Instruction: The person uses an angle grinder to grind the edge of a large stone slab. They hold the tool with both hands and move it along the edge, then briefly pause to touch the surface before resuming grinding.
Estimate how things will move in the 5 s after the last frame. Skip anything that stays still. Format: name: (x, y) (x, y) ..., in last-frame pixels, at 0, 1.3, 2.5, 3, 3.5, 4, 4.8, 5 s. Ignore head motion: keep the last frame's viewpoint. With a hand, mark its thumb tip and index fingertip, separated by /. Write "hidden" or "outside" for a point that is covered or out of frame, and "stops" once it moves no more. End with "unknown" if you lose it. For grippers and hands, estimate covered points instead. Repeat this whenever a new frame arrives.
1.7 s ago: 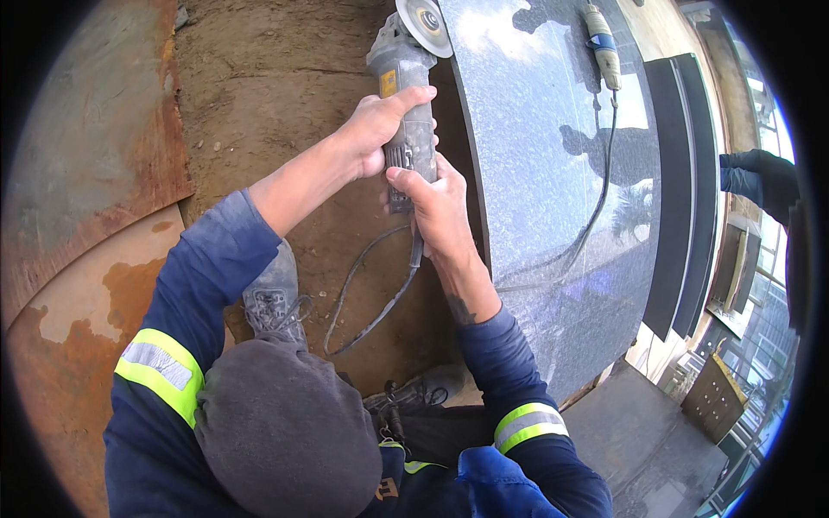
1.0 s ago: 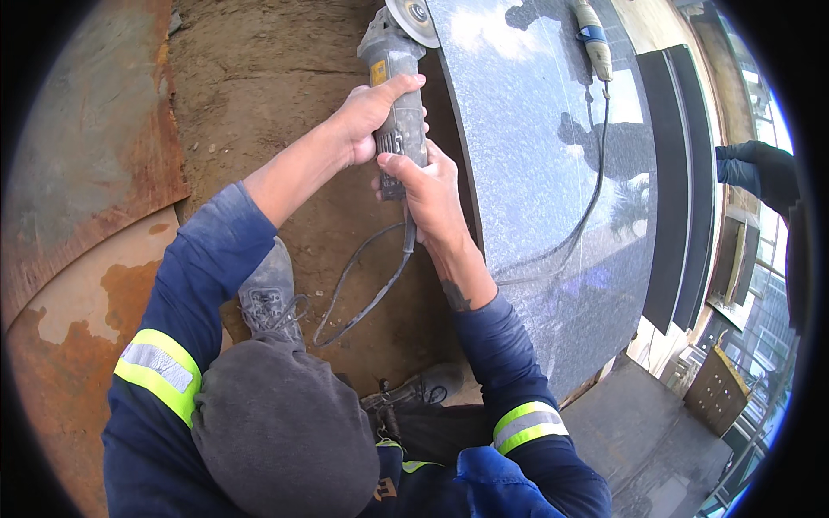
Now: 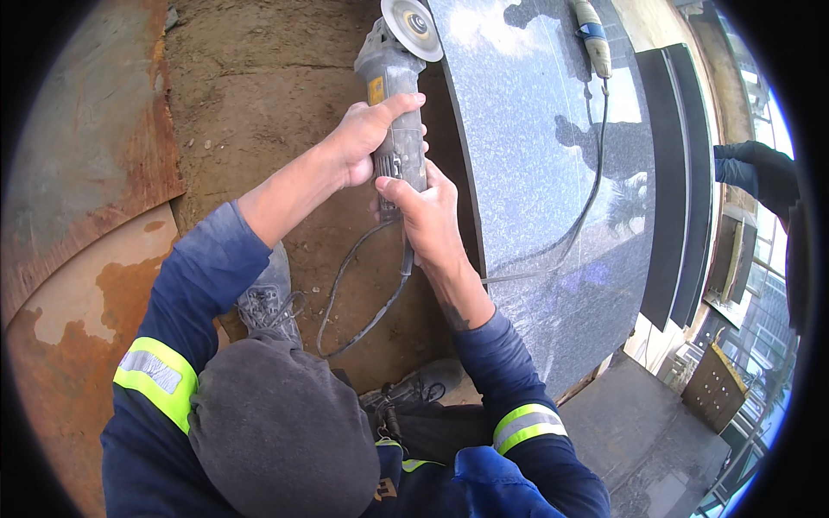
gray corded angle grinder: (395, 105) (397, 128) (399, 100) (400, 87) (400, 135) (400, 114) (399, 111) (401, 137)
left hand: (422, 96)/(416, 119) (422, 121)/(416, 138) (426, 91)/(417, 112) (427, 78)/(415, 100) (423, 129)/(417, 146) (427, 107)/(419, 127) (424, 103)/(416, 122) (424, 130)/(416, 144)
right hand: (383, 181)/(386, 169) (385, 209)/(388, 194) (388, 172)/(390, 161) (384, 156)/(386, 148) (386, 216)/(388, 202) (388, 190)/(391, 179) (386, 187)/(389, 174) (388, 219)/(391, 202)

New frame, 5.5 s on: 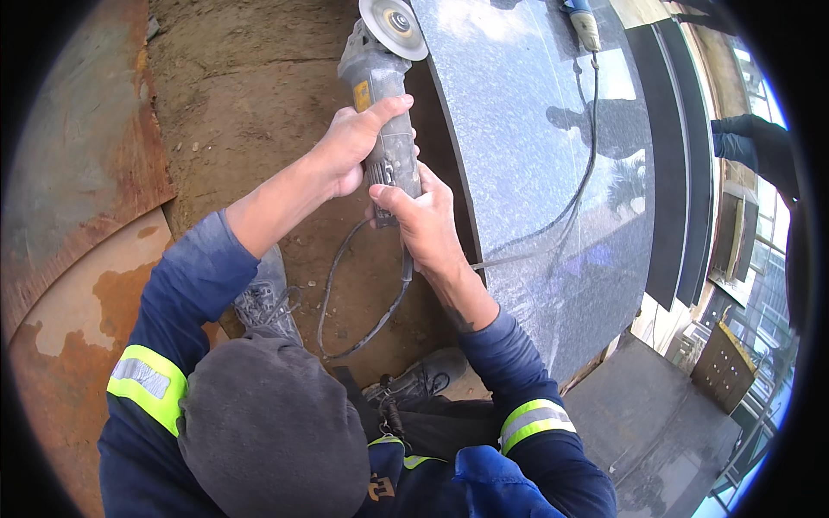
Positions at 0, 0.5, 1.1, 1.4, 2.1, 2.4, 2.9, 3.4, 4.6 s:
gray corded angle grinder: (383, 110) (383, 87) (386, 133) (386, 123) (385, 89) (385, 115) (387, 124) (389, 100) (388, 120)
left hand: (408, 99)/(404, 121) (409, 75)/(404, 100) (407, 126)/(401, 139) (410, 116)/(404, 132) (410, 78)/(403, 101) (405, 106)/(401, 123) (407, 116)/(402, 132) (412, 88)/(406, 111) (413, 111)/(407, 131)
right hand: (376, 187)/(378, 175) (375, 159)/(377, 148) (378, 219)/(381, 200) (377, 207)/(380, 189) (376, 163)/(378, 152) (372, 197)/(375, 181) (375, 207)/(378, 190) (378, 172)/(380, 161) (380, 200)/(383, 185)

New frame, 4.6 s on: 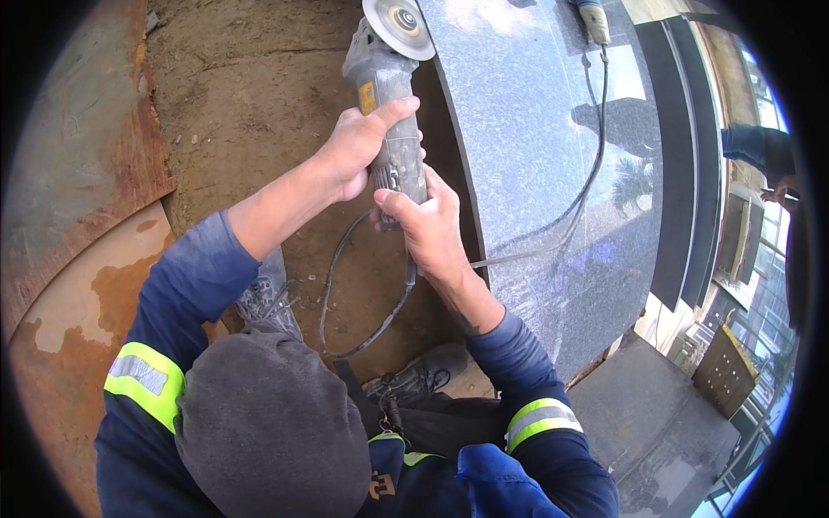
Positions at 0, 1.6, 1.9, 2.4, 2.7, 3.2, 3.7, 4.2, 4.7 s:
gray corded angle grinder: (390, 111) (394, 137) (393, 119) (396, 98) (395, 131) (397, 162) (397, 145) (397, 115) (393, 128)
left hand: (415, 102)/(410, 122) (418, 129)/(414, 149) (419, 111)/(412, 128) (422, 88)/(414, 111) (419, 122)/(412, 137) (417, 155)/(409, 163) (419, 136)/(413, 151) (420, 105)/(413, 123) (415, 118)/(410, 133)
right hand: (381, 193)/(384, 178) (386, 223)/(388, 204) (386, 201)/(388, 186) (387, 175)/(389, 162) (387, 217)/(387, 198) (389, 250)/(394, 229) (390, 229)/(394, 210) (385, 196)/(387, 181) (379, 212)/(384, 194)

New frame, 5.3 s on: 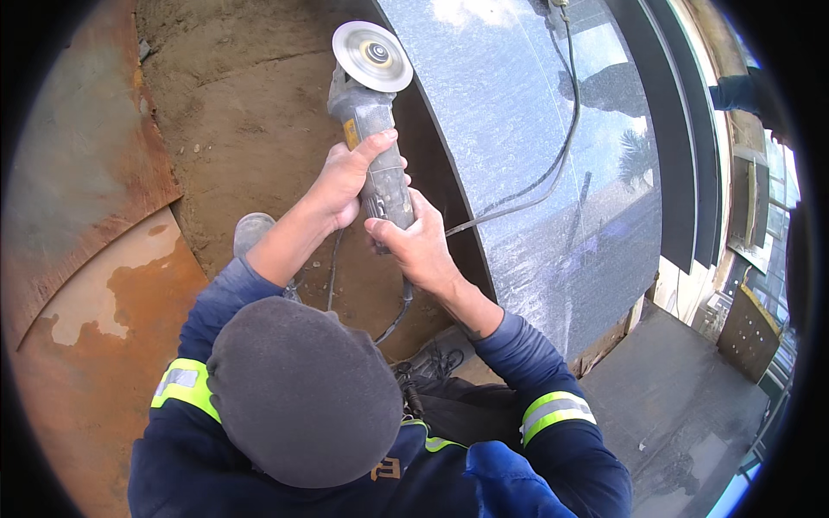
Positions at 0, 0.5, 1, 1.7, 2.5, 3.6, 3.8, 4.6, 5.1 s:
gray corded angle grinder: (376, 141) (370, 123) (373, 116) (373, 111) (381, 156) (375, 124) (375, 117) (381, 151) (385, 157)
left hand: (391, 133)/(392, 148) (386, 116)/(390, 124) (393, 114)/(392, 119) (394, 110)/(391, 115) (403, 167)/(401, 167) (398, 121)/(396, 129) (399, 113)/(396, 122) (404, 160)/(400, 158) (410, 169)/(405, 167)
right hand: (370, 222)/(380, 205) (367, 199)/(370, 185) (369, 185)/(371, 172) (370, 179)/(371, 167) (379, 241)/(384, 224) (373, 193)/(376, 185) (372, 184)/(375, 175) (382, 231)/(384, 217) (386, 239)/(389, 224)

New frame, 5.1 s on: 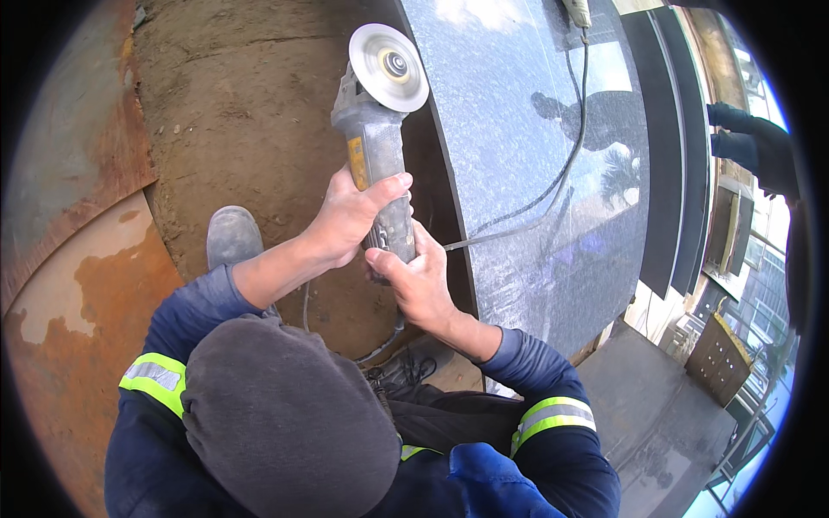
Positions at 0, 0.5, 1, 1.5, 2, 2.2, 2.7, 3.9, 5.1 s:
gray corded angle grinder: (380, 162) (379, 144) (380, 124) (378, 112) (381, 171) (381, 172) (381, 149) (380, 148) (382, 162)
right hand: (372, 252)/(376, 234) (375, 229)/(376, 217) (373, 199)/(374, 187) (368, 188)/(369, 177) (375, 265)/(381, 241) (373, 267)/(379, 243) (370, 234)/(376, 221) (370, 233)/(372, 219) (376, 247)/(380, 235)

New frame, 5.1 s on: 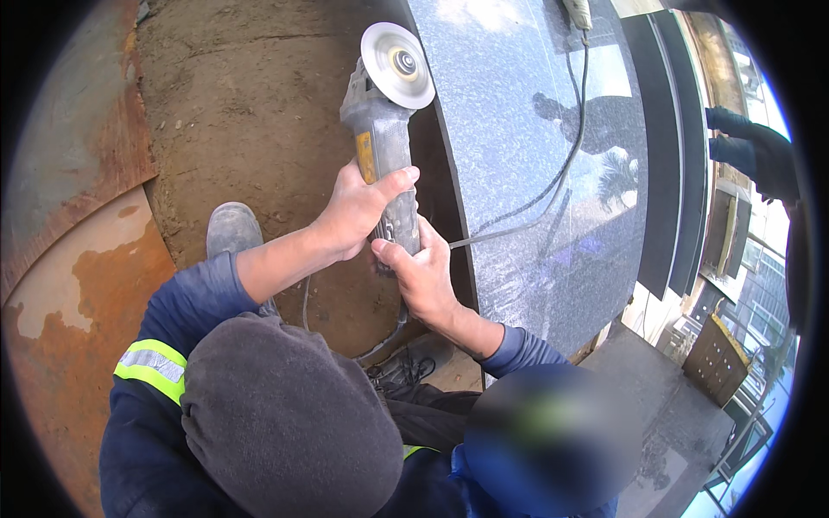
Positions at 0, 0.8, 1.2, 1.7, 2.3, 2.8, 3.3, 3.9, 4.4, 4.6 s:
gray corded angle grinder: (386, 159) (386, 131) (386, 147) (387, 191) (390, 183) (389, 156) (372, 126) (368, 154) (369, 175) (375, 167)
left hand: (413, 173)/(405, 168) (413, 137)/(405, 142) (413, 155)/(401, 155) (412, 216)/(401, 209) (417, 207)/(406, 195) (405, 182)/(398, 183) (384, 145)/(379, 148) (386, 180)/(376, 177) (387, 202)/(374, 195) (392, 194)/(381, 190)
right hand: (379, 243)/(383, 231) (377, 209)/(379, 198) (375, 228)/(376, 214) (380, 283)/(384, 262) (382, 275)/(386, 256) (378, 251)/(387, 228) (357, 215)/(363, 203) (358, 249)/(365, 223) (365, 271)/(372, 244) (369, 262)/(372, 242)

